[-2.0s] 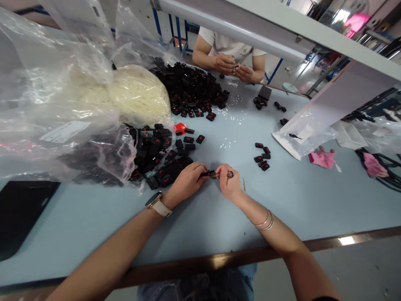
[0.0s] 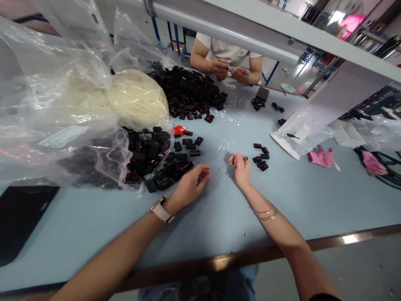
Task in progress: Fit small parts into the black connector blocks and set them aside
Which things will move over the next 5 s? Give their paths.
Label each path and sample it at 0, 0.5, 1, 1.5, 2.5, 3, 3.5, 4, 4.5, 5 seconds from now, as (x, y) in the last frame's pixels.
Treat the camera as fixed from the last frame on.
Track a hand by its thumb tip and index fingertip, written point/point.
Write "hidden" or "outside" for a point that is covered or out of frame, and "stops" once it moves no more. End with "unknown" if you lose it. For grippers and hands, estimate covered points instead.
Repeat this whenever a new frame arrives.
small metal snips: (241, 160) (253, 146) (216, 177) (238, 145) (232, 149) (231, 153) (221, 177) (219, 181) (215, 183) (223, 178)
black connector block: (258, 145) (257, 145) (208, 175) (212, 178) (211, 175) stops
tiny white insert: hidden hidden hidden hidden hidden (224, 150) (214, 173) hidden hidden hidden
right hand: (242, 151)/(233, 163) (250, 147)/(255, 148) (213, 179)/(208, 178) (233, 146)/(231, 146) (230, 149)/(226, 148) (227, 154)/(224, 151) (221, 178)/(213, 175) (219, 180)/(212, 179) (215, 181)/(210, 181) (221, 177)/(211, 172)

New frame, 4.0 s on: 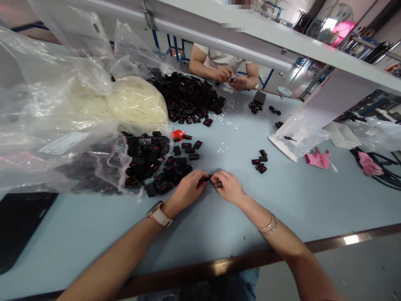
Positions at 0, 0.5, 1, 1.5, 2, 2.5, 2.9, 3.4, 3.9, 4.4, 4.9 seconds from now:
small metal snips: (218, 184) (215, 186) (222, 181) (220, 182) (218, 183) (217, 185) (223, 181) (226, 181) (224, 183) (235, 178) (229, 181)
left hand: (205, 181)/(208, 180) (205, 182)/(208, 182) (206, 180)/(207, 180) (206, 181)/(207, 180) (205, 181)/(206, 180) (204, 180)/(206, 180) (205, 180)/(205, 182) (204, 187)/(212, 187) (203, 188)/(208, 189) (209, 182)/(208, 181) (208, 182)/(206, 183)
right hand: (218, 183)/(212, 182) (214, 184)/(209, 184) (221, 180)/(210, 175) (216, 179)/(209, 179) (215, 180)/(208, 179) (214, 182)/(207, 180) (217, 177)/(212, 175) (219, 176)/(215, 172) (215, 182)/(214, 175) (228, 172)/(223, 175) (232, 175)/(223, 182)

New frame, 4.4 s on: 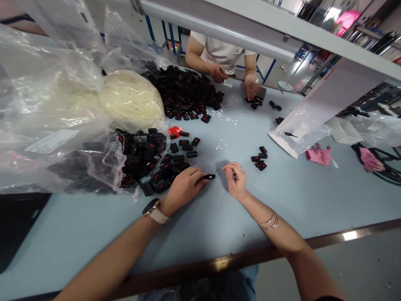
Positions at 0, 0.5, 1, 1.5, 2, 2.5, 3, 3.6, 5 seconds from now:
small metal snips: (234, 176) (228, 179) (224, 183) (223, 184) (220, 182) (223, 181) (225, 180) (223, 179) (230, 170)
right hand: (227, 170)/(221, 172) (231, 172)/(222, 179) (224, 180)/(218, 184) (223, 179)/(216, 184) (220, 175)/(215, 182) (218, 175)/(218, 181) (221, 172)/(219, 180) (219, 172)/(218, 180) (230, 157)/(229, 169)

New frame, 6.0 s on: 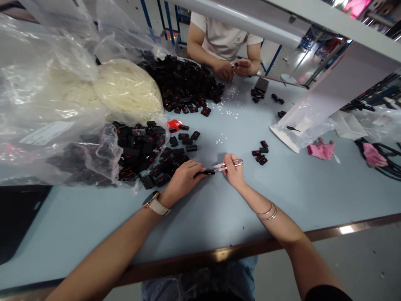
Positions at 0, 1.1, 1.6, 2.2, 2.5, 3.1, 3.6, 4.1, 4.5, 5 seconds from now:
small metal snips: (228, 165) (229, 164) (228, 166) (230, 163) (226, 166) (229, 164) (260, 146) (243, 156) (218, 167) (228, 143)
black connector block: (209, 172) (209, 171) (209, 171) (209, 170) (209, 172) (196, 164) (192, 155) hidden hidden hidden
black connector block: (256, 153) (256, 153) (256, 153) (256, 153) (256, 153) (256, 153) (256, 153) (246, 152) (213, 163) (208, 172)
left hand: (207, 173)/(205, 174) (206, 173)/(203, 174) (206, 173)/(204, 174) (207, 175)/(204, 174) (208, 175)/(209, 173) (197, 164)/(195, 165) (192, 164)/(196, 159) (190, 166)/(199, 157) (206, 173)/(214, 169) (207, 174)/(211, 173)
right hand: (226, 154)/(226, 165) (229, 154)/(228, 165) (227, 156)/(226, 165) (230, 152)/(229, 163) (221, 156)/(222, 166) (229, 152)/(226, 165) (256, 141)/(254, 147) (238, 159)/(242, 158) (210, 176)/(206, 158) (224, 143)/(223, 143)

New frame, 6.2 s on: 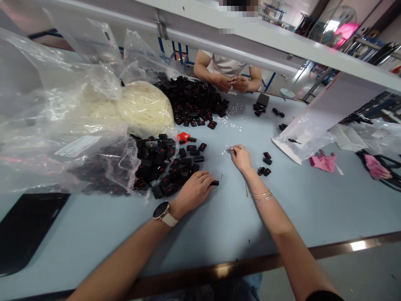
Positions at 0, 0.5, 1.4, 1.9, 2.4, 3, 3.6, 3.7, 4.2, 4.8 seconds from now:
small metal snips: (233, 151) (232, 162) (227, 185) (222, 189) (222, 188) (221, 189) (225, 183) (224, 184) (222, 187) (222, 186)
tiny white insert: hidden (226, 157) (218, 181) hidden hidden hidden hidden hidden hidden hidden
right hand: (232, 151)/(229, 151) (231, 163)/(225, 159) (221, 182)/(218, 181) (219, 188)/(215, 187) (222, 185)/(215, 187) (224, 186)/(212, 185) (225, 183)/(214, 179) (225, 183)/(214, 180) (221, 189)/(214, 177) (220, 186)/(215, 176)

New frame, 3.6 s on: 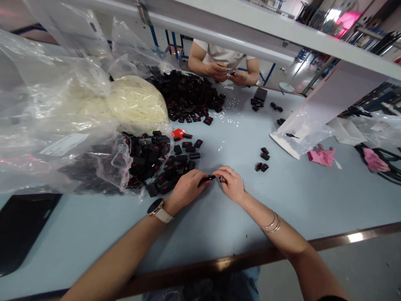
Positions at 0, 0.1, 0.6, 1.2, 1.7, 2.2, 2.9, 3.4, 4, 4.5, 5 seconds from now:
small metal snips: (222, 180) (221, 180) (219, 183) (219, 182) (216, 188) (237, 178) (229, 181) (227, 183) (226, 183) (225, 180) (223, 183)
right hand: (222, 179)/(211, 175) (222, 179)/(211, 176) (218, 186)/(211, 173) (217, 183)/(212, 172) (215, 184)/(207, 175) (232, 175)/(221, 173) (230, 174)/(222, 179) (227, 177)/(220, 183) (221, 179)/(216, 183) (220, 174)/(215, 180) (218, 176)/(214, 183)

